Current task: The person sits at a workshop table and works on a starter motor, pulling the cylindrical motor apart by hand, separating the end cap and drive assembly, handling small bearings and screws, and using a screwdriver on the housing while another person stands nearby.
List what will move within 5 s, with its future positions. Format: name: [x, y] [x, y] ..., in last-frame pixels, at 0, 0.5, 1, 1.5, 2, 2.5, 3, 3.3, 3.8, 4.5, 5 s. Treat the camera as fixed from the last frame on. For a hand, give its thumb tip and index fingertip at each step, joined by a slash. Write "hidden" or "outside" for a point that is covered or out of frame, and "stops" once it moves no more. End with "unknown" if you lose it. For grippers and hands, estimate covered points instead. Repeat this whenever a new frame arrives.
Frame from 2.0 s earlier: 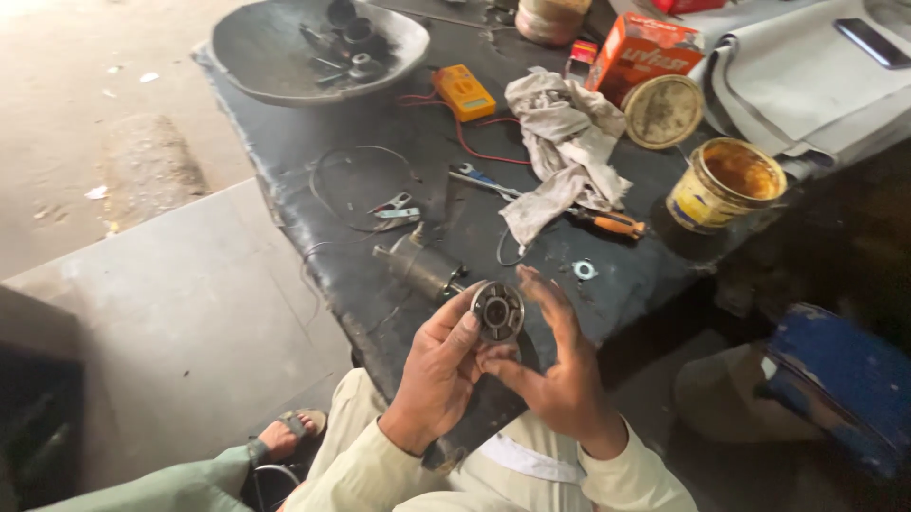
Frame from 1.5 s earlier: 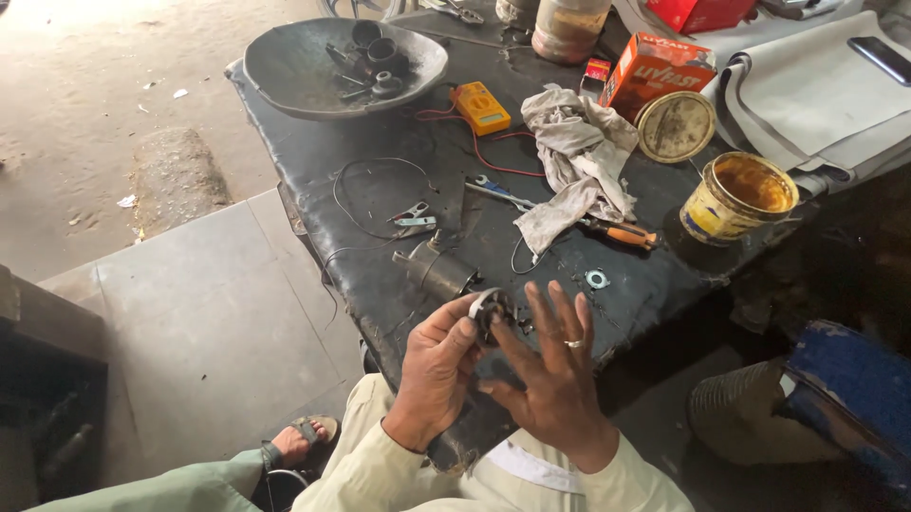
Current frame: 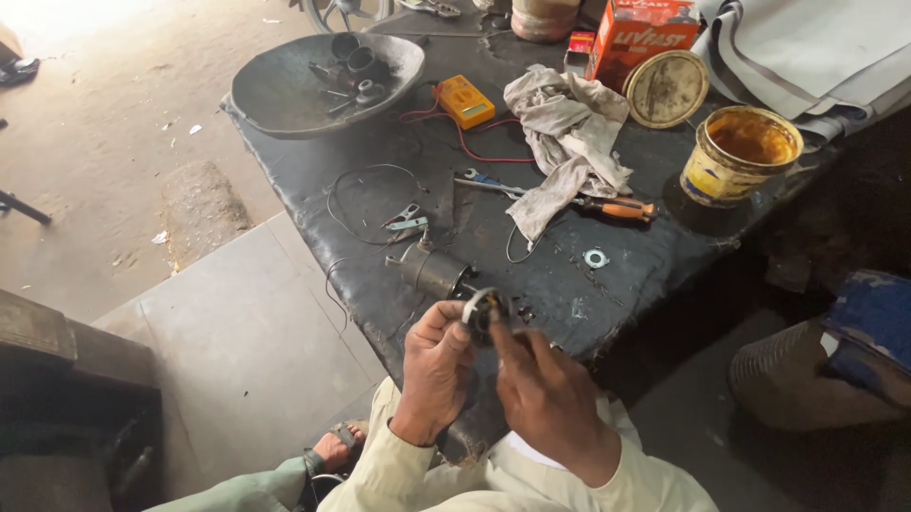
round metal motor end cap: [485, 313] [490, 315] [485, 319] [475, 310] [470, 321] [492, 321] [500, 341] [510, 312] [490, 316] [450, 310] [444, 317]
left hand: [461, 327]/[469, 315] [470, 328]/[465, 289] [467, 328]/[466, 286] [465, 326]/[460, 284] [491, 351]/[441, 269] [466, 356]/[470, 274] [478, 357]/[495, 285] [497, 350]/[481, 289] [473, 316]/[473, 312] [437, 316]/[436, 305] [429, 327]/[433, 310]
right hand: [505, 364]/[496, 309] [508, 367]/[502, 327] [527, 339]/[507, 306] [517, 350]/[497, 321] [534, 342]/[525, 306] [512, 356]/[483, 322] [495, 353]/[496, 330] [513, 338]/[514, 323] [512, 342]/[501, 327] [673, 206]/[698, 174] [724, 196]/[751, 169]

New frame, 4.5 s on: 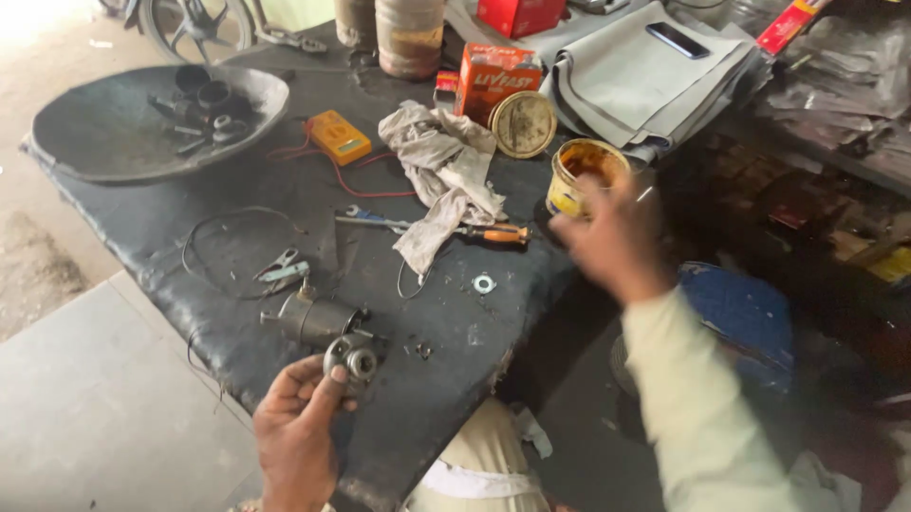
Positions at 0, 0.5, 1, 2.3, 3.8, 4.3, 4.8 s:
round metal motor end cap: [352, 361] [344, 371] [354, 377] [357, 383] [327, 371] stops
short bent wire: [404, 286] [404, 286] [404, 286] [404, 286] [404, 286] [404, 286] [423, 319]
orange-handled screwdriver: [450, 229] [450, 229] [450, 229] [450, 229] [450, 229] [433, 222] [428, 214]
left hand: [337, 371]/[335, 357] [328, 387]/[331, 366] [337, 382]/[338, 363] [341, 385]/[345, 368] [318, 382]/[315, 364] stops
right hand: [553, 228]/[569, 197] [593, 211]/[611, 186] [391, 440]/[378, 368] [364, 484]/[367, 381] [490, 117]/[499, 86] [439, 229]/[422, 212] [445, 266]/[446, 260]

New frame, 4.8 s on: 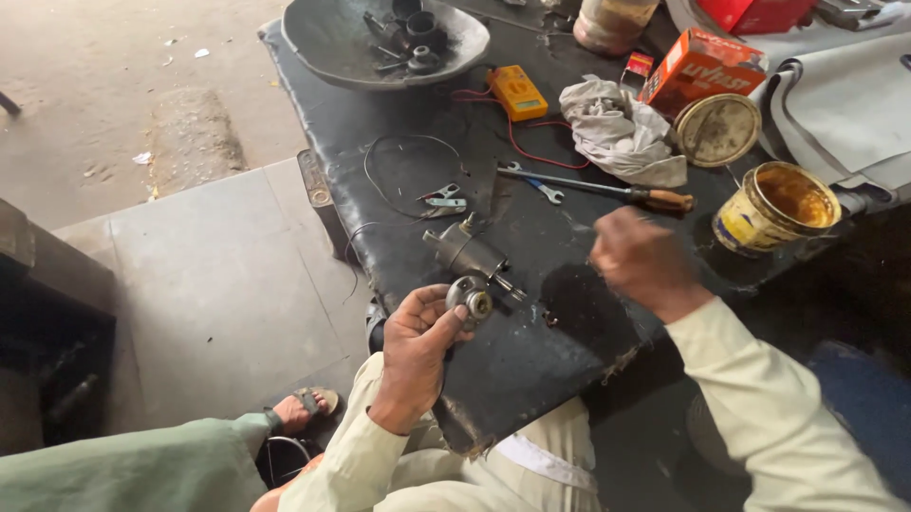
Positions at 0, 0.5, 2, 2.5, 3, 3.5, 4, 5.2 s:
round metal motor end cap: [470, 300] [487, 306] [487, 304] [488, 307] [487, 304] [487, 307] [487, 306] [516, 313]
short bent wire: [562, 289] [591, 341] [553, 325] [534, 329] [554, 321] [598, 323] [573, 348] [590, 305]
left hand: [458, 310]/[454, 291] [475, 320]/[472, 298] [477, 321]/[472, 298] [476, 320]/[472, 297] [475, 318]/[471, 296] [475, 316]/[472, 296] [477, 317]/[473, 296] [502, 323]/[505, 304]
right hand: [598, 248]/[602, 242] [548, 347]/[556, 341] [523, 341]/[534, 338] [520, 343]/[530, 338] [532, 343]/[541, 338] [546, 323]/[547, 317] [525, 338]/[535, 336] [554, 307]/[555, 300]

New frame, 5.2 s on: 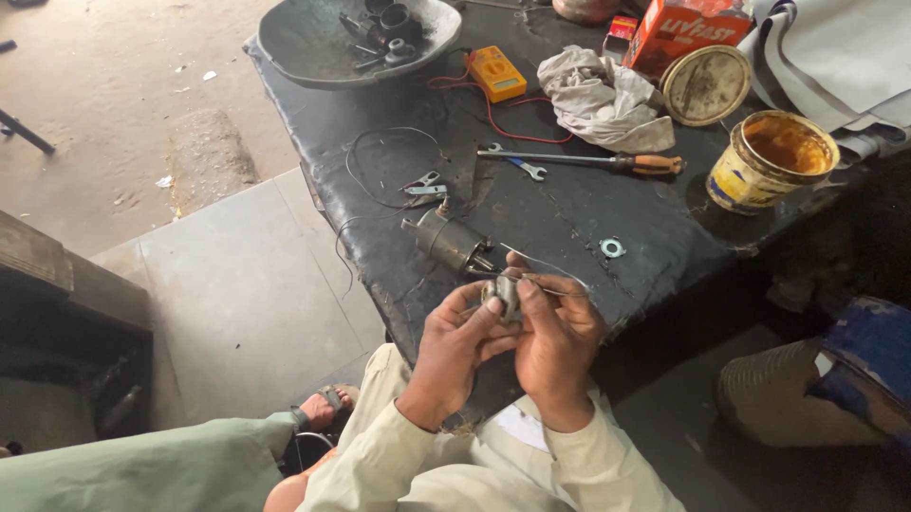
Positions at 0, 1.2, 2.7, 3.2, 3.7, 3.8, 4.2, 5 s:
round metal motor end cap: [503, 297] [490, 300] [551, 303] [612, 282] [597, 275] [590, 276] [564, 281] [549, 248]
cylindrical starter motor body: [451, 240] [451, 240] [451, 240] [469, 252] [453, 247] [450, 250] [446, 264] [449, 284]
short bent wire: [569, 282] [583, 324] [565, 212] stops
left hand: [491, 308]/[496, 290] [463, 297]/[497, 291] [520, 318]/[544, 334] [453, 270]/[486, 218] [458, 279]/[456, 216] [462, 281]/[448, 220] [463, 288]/[447, 228] [451, 310]/[447, 246]
right hand: [535, 287]/[535, 279] [527, 320]/[536, 314] [567, 330]/[556, 284] [634, 299]/[619, 265] [616, 290]/[602, 256] [604, 294]/[595, 255] [575, 267]/[558, 250] [529, 256]/[540, 226]

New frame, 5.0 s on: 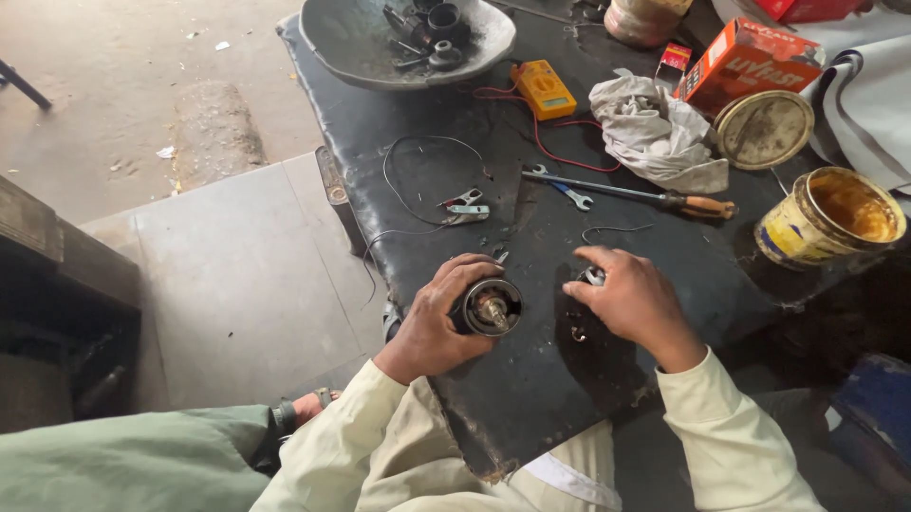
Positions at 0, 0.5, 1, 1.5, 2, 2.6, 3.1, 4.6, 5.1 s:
round metal motor end cap: [592, 279] [541, 332] [512, 322] [511, 337] [518, 351] [525, 366] stops
cylindrical starter motor body: [487, 307] [472, 316] [440, 323] [440, 311] [466, 319] [529, 284] [524, 275] [528, 251] [533, 259]
left hand: [491, 338]/[495, 270] [484, 346]/[476, 278] [462, 352]/[443, 282] [465, 340]/[445, 269] [487, 353]/[478, 274] [533, 321]/[525, 211] [535, 300]/[532, 225] [540, 274]/[534, 206] [536, 283]/[537, 220]
right hand: [570, 284]/[584, 253] [512, 345]/[527, 304] [493, 345]/[502, 297] [500, 364]/[509, 315] [519, 347]/[527, 289] [530, 319]/[565, 245] [518, 311]/[552, 233] [521, 284]/[573, 205] [520, 291]/[566, 229]

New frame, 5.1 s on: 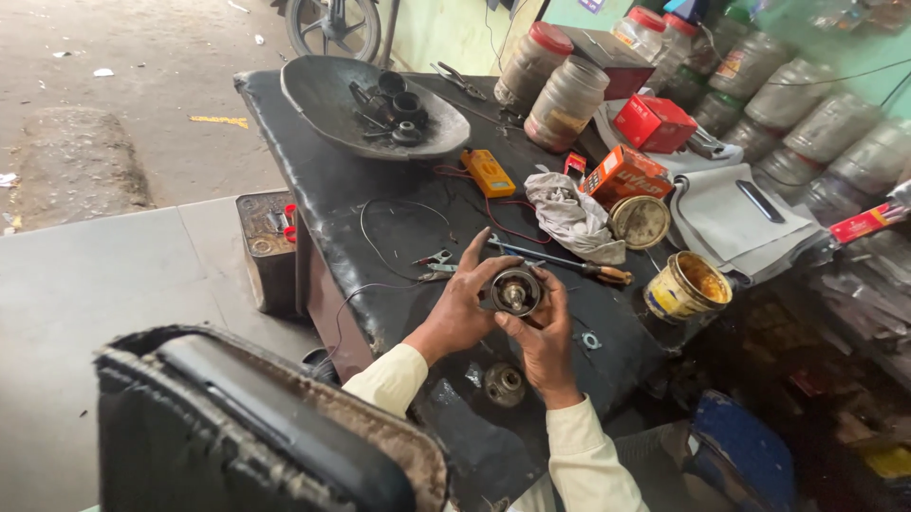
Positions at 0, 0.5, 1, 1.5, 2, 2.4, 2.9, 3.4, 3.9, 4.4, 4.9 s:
round metal motor end cap: [504, 384] [504, 384] [504, 384] [504, 384] [504, 384] [504, 384] [498, 372] [526, 344] [507, 311] [488, 305] [562, 296]
cylindrical starter motor body: [514, 292] [518, 300] [509, 295] [508, 294] [500, 292] [473, 310] [469, 306] [469, 302] [462, 300] [460, 296] [468, 300]
left hand: [511, 311]/[517, 261] [507, 317]/[513, 266] [503, 313]/[517, 263] [498, 308]/[495, 234] [496, 317]/[499, 255] [476, 342]/[480, 273] [476, 333]/[477, 273] [479, 329]/[472, 270] stops
right hand: [502, 317]/[533, 270] [505, 325]/[529, 267] [495, 318]/[518, 274] [490, 318]/[523, 277] [497, 321]/[521, 269] [492, 333]/[503, 267] [508, 392]/[511, 359] [522, 362]/[542, 337] [499, 331]/[525, 303] [482, 325]/[504, 299] [592, 304]/[566, 287]

